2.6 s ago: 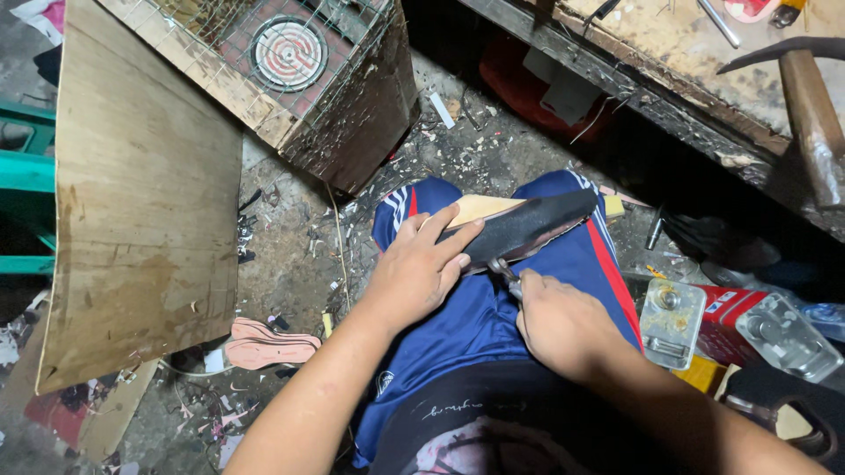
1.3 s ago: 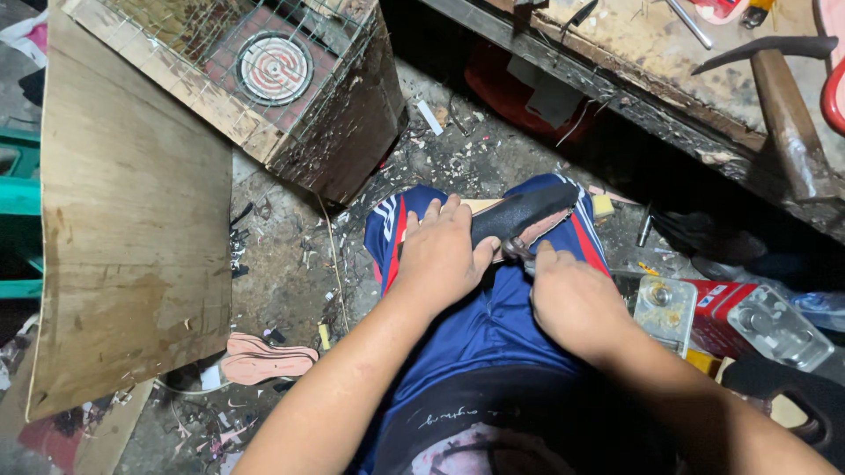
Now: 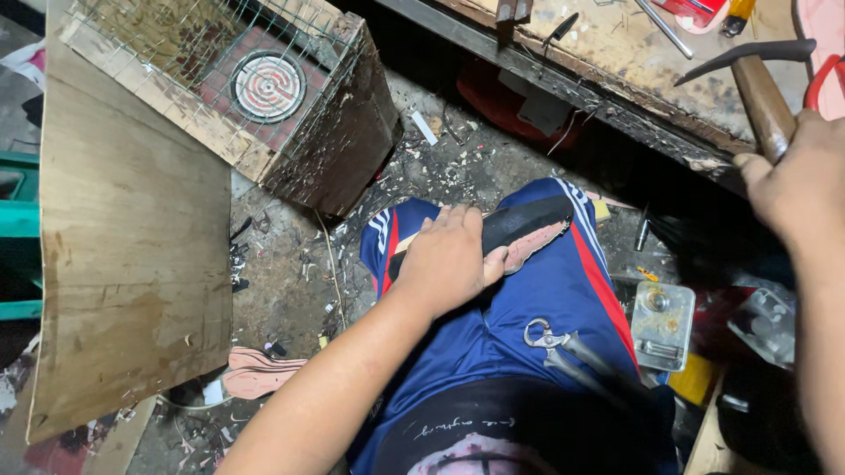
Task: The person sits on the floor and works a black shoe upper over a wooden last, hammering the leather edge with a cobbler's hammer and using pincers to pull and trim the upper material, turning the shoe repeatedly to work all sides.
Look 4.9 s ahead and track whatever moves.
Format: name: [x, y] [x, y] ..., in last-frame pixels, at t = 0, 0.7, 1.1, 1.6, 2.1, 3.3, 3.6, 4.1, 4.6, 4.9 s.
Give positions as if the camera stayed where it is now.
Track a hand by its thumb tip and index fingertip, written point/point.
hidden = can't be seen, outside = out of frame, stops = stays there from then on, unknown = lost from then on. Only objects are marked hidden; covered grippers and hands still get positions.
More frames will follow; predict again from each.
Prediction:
black shoe on a wooden last: [491, 236] [501, 240] [495, 243] [486, 238] [476, 240] [475, 206] [445, 253] [454, 247] [489, 231] [480, 239]
metal pincers with grey handles: [570, 356] [570, 356] [570, 356] [570, 356] [570, 356] [570, 356] [570, 356] [570, 356] [556, 341] [560, 279]
cobbler's hammer with wooden handle: [763, 103] [574, 260] [565, 253] [529, 259] [533, 259] [754, 120] [756, 134] stops
left hand: [503, 256]/[471, 220] [503, 274]/[498, 220] [493, 274]/[491, 218] [453, 256]/[458, 214] [436, 261]/[444, 227] [457, 195]/[430, 150] [397, 265]/[378, 242] [460, 256]/[440, 233] [500, 240]/[490, 211] [501, 259]/[496, 220]
right hand: [736, 153]/[793, 132] [565, 283]/[590, 267] [554, 278]/[566, 245] [534, 292]/[557, 276] [522, 285]/[530, 249] [737, 169]/[793, 133] [614, 221]/[627, 191] [472, 230]/[476, 227] [542, 366]/[555, 309] [561, 295]/[561, 257]

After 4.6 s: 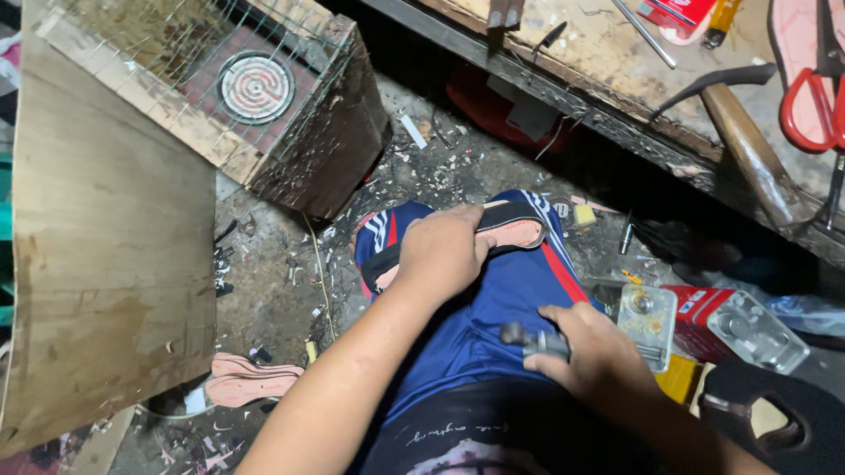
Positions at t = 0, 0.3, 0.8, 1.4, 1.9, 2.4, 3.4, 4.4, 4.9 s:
black shoe on a wooden last: [478, 234] [469, 241] [462, 249] [477, 237] [482, 239] [496, 230] [448, 249] [438, 243] [432, 245]
metal pincers with grey handles: [544, 343] [548, 281] [535, 279] [524, 271] [523, 275] [518, 286] [465, 302] [455, 298] [450, 298]
left hand: [489, 243]/[478, 214] [490, 262]/[485, 222] [487, 272]/[486, 231] [488, 261]/[477, 223] [480, 263]/[480, 222] [498, 241]/[474, 236] [432, 303]/[420, 251] [420, 294]/[425, 242] [423, 301]/[425, 245]
right hand: [531, 368]/[543, 311] [549, 297]/[549, 259] [529, 292]/[547, 280] [543, 291]/[547, 277] [537, 297]/[545, 278] [535, 296]/[538, 282] [465, 329]/[456, 279] [457, 319]/[451, 281] [450, 303]/[451, 283]

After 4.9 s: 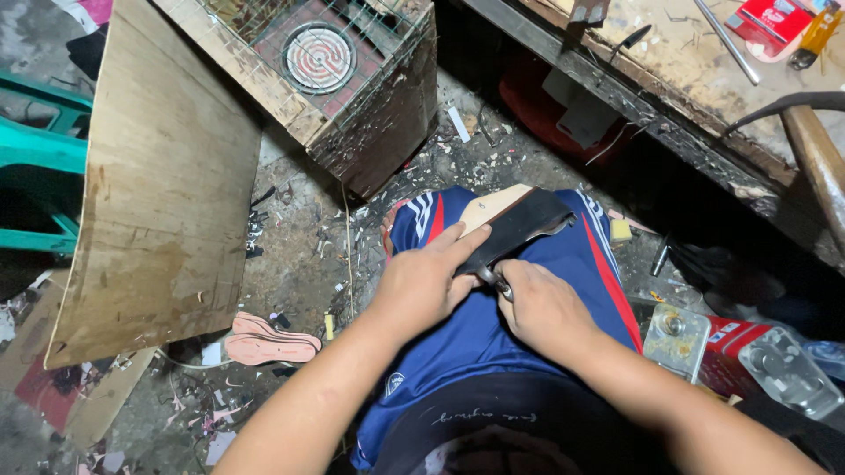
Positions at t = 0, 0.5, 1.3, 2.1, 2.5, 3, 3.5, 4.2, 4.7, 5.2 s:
black shoe on a wooden last: [491, 230] [495, 230] [497, 230] [501, 221] [504, 219] [511, 217] [511, 217] [511, 223] [496, 240] [493, 240]
metal pincers with grey handles: [500, 285] [494, 300] [493, 282] [503, 270] [509, 264] [518, 258] [523, 246] [589, 339] [570, 332] [570, 332]
cobbler's hammer with wooden handle: [815, 156] [815, 156] [815, 156] [815, 156] [815, 156] [815, 156] [815, 156] [815, 156] [810, 151] [616, 246]
left hand: [473, 283]/[485, 228] [471, 277]/[487, 235] [464, 261]/[477, 232] [485, 249]/[484, 213] [489, 245]/[490, 211] [497, 243]/[491, 205] [500, 235]/[485, 205] [507, 249]/[485, 225] [465, 292]/[453, 232] [481, 274]/[467, 244]
right hand: [499, 290]/[502, 270] [499, 324]/[513, 299] [498, 308]/[507, 290] [514, 293]/[526, 280] [513, 293]/[523, 277] [516, 287]/[529, 273] [522, 267]/[538, 256] [570, 380]/[558, 324] [771, 192]/[822, 169] [615, 285]/[616, 271]

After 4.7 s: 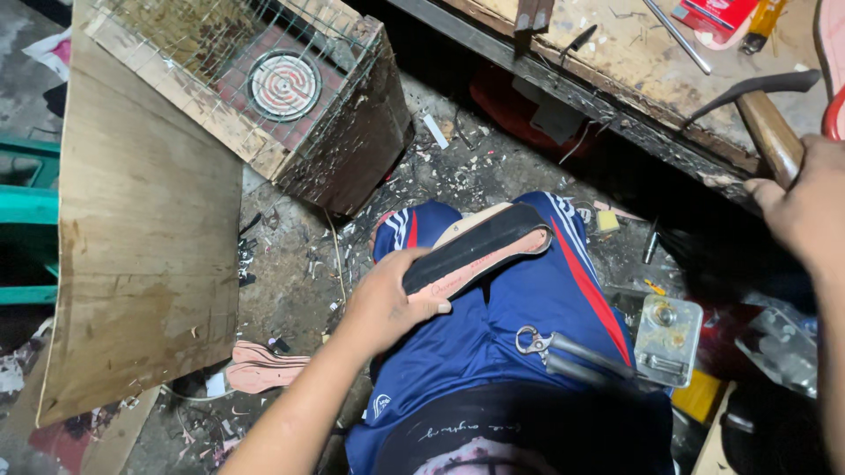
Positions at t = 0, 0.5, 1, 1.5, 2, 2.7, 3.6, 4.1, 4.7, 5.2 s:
black shoe on a wooden last: [469, 255] [466, 256] [467, 257] [467, 255] [467, 254] [467, 241] [469, 216] [464, 228] [435, 229] [434, 221]
cobbler's hammer with wooden handle: [772, 135] [585, 252] [503, 271] [509, 297] [525, 265] [518, 248] [781, 115] [784, 119] [786, 134] [786, 134]
left hand: [443, 310]/[427, 251] [455, 292]/[441, 261] [452, 292]/[433, 266] [449, 290]/[442, 258] [445, 288]/[434, 254] [440, 270]/[434, 228] [461, 267]/[440, 189] [421, 240]/[482, 218] [397, 199]/[466, 199] [393, 198]/[461, 198]
right hand: [741, 177]/[788, 151] [590, 291]/[591, 274] [510, 304]/[538, 285] [472, 317]/[489, 280] [531, 305]/[554, 295] [529, 289]/[535, 238] [771, 168]/[811, 120] [754, 161]/[797, 122] unknown

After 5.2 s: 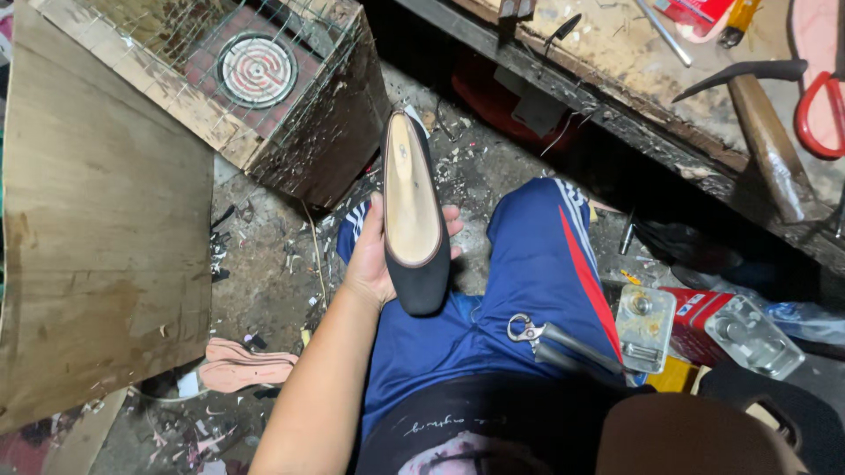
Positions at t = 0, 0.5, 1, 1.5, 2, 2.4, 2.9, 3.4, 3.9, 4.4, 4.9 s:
black shoe on a wooden last: [415, 211] [412, 208] [421, 233] [468, 270] [447, 291] [453, 266] [431, 284] [424, 282] [421, 281] [430, 276] [440, 291]
metal pincers with grey handles: [561, 348] [561, 348] [570, 362] [564, 360] [558, 358] [552, 357] [552, 357] [552, 357] [589, 355] [467, 336] [495, 361]
left hand: [372, 188]/[441, 188] [375, 179]/[442, 175] [389, 220]/[444, 205] [448, 282]/[481, 254] [423, 273]/[472, 255] [424, 255]/[453, 236] [389, 247]/[414, 216] [378, 205]/[420, 188] [375, 188]/[396, 197] [419, 202]/[436, 217] [444, 224]/[451, 239]
right hand: outside [542, 244]/[554, 223] [591, 378]/[587, 360] [486, 274]/[501, 200] [422, 243]/[419, 203] [468, 216]/[458, 185] [464, 280]/[455, 251] [456, 265]/[445, 243] [571, 373]/[589, 350] [471, 317]/[432, 326] [499, 327]/[450, 342]

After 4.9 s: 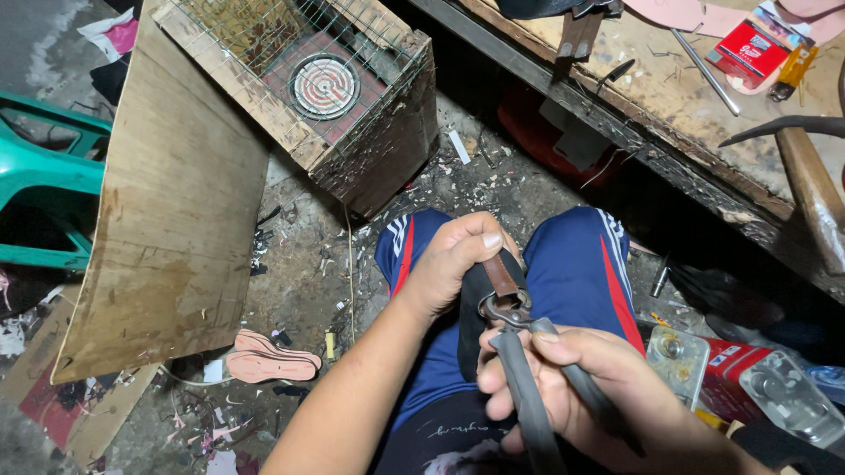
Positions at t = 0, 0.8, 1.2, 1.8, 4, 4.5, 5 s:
black shoe on a wooden last: [485, 301] [491, 301] [513, 285] [371, 223] [290, 84] [287, 83] [252, 190]
metal pincers with grey handles: [539, 367] [566, 356] [605, 339] [670, 110] hidden hidden hidden
left hand: [496, 239]/[499, 253] [467, 242]/[505, 254] [491, 309]/[517, 278] [399, 258]/[359, 216] [315, 108]/[264, 97] [309, 105]/[261, 97] [280, 182]/[242, 181]
right hand: [543, 337]/[492, 347] [555, 341]/[531, 351] [592, 310]/[563, 325] [670, 61]/[622, 79] unknown

